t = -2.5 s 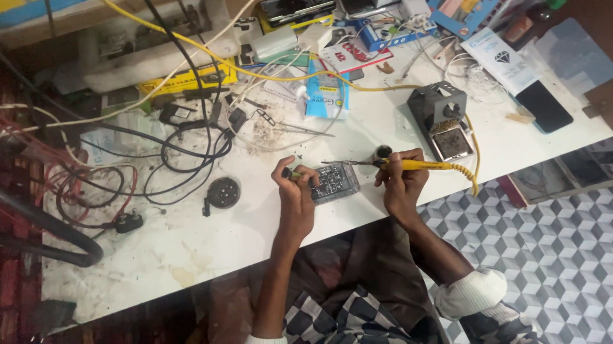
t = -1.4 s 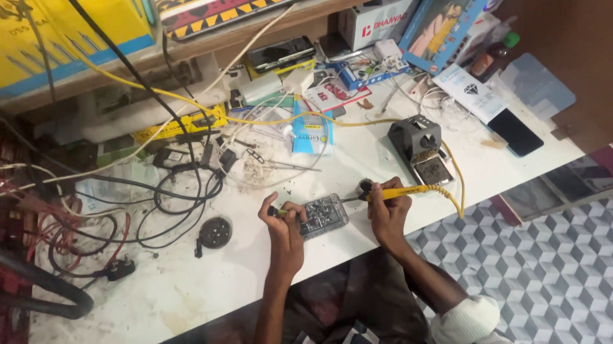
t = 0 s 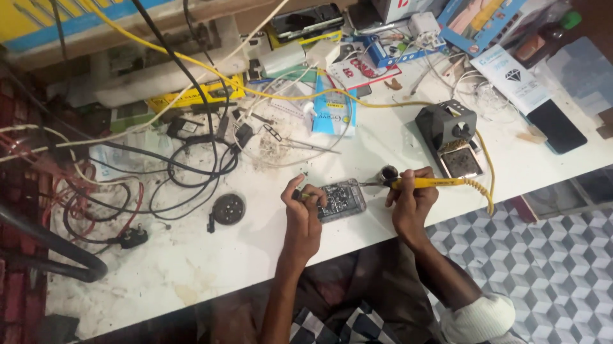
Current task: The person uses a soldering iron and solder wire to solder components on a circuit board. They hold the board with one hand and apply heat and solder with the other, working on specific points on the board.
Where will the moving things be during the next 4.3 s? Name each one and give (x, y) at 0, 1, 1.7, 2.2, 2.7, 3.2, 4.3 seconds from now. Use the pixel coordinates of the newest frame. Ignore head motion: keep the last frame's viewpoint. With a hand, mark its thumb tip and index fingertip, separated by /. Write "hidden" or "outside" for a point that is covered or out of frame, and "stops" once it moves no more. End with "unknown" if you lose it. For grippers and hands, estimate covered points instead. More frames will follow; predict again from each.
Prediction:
yellow soldering iron: (417, 183) (417, 181) (411, 181) (412, 181) (424, 183) (437, 192) (436, 193)
right hand: (409, 171)/(405, 181) (411, 169)/(407, 180) (404, 169)/(401, 182) (404, 169)/(402, 182) (421, 171)/(418, 181) (436, 178)/(433, 188) (435, 181)/(432, 189)

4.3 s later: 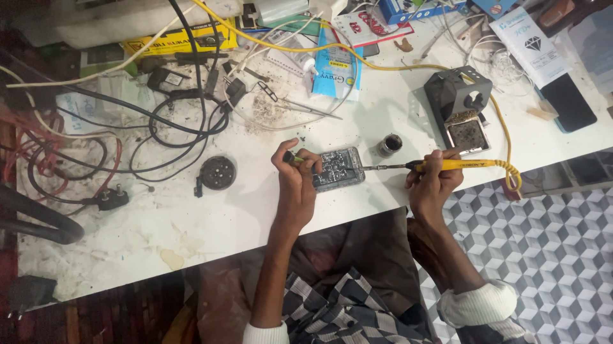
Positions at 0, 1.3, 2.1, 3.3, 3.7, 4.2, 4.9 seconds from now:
yellow soldering iron: (439, 164) (438, 165) (436, 165) (424, 159) stops
right hand: (439, 151)/(434, 160) (438, 151)/(431, 160) (435, 151)/(430, 162) (419, 149)/(416, 156) stops

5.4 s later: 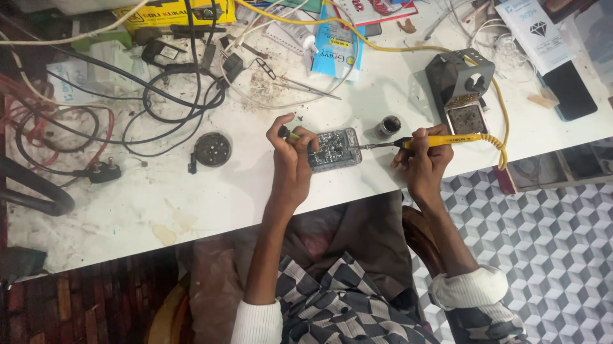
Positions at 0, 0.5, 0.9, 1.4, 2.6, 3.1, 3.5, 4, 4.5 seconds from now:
yellow soldering iron: (428, 141) (430, 141) (428, 140) (428, 139) (428, 138) (426, 137) (423, 135) (432, 132) (435, 129)
right hand: (423, 129)/(419, 139) (426, 128)/(421, 137) (424, 129)/(420, 135) (424, 128)/(421, 134) (419, 128)/(416, 136) (417, 126)/(417, 133) (417, 126)/(413, 133) (431, 124)/(419, 126) (434, 118)/(420, 124)

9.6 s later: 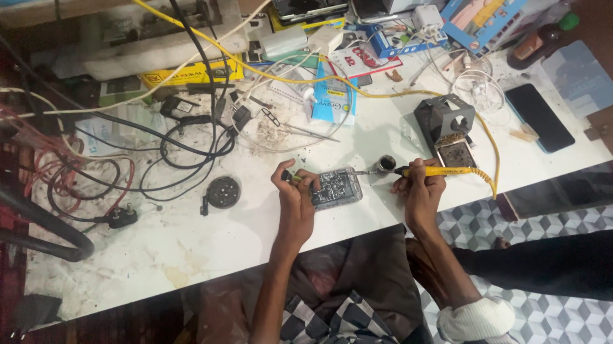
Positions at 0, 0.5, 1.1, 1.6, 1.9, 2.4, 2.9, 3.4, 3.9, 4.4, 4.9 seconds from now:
left hand: (305, 178)/(296, 162) (307, 177)/(297, 163) (310, 183)/(301, 171) (306, 181)/(297, 170) (307, 182)/(298, 170) (306, 182)/(299, 170) (306, 183)/(298, 170) (305, 185)/(300, 170) (306, 183)/(299, 171) stops

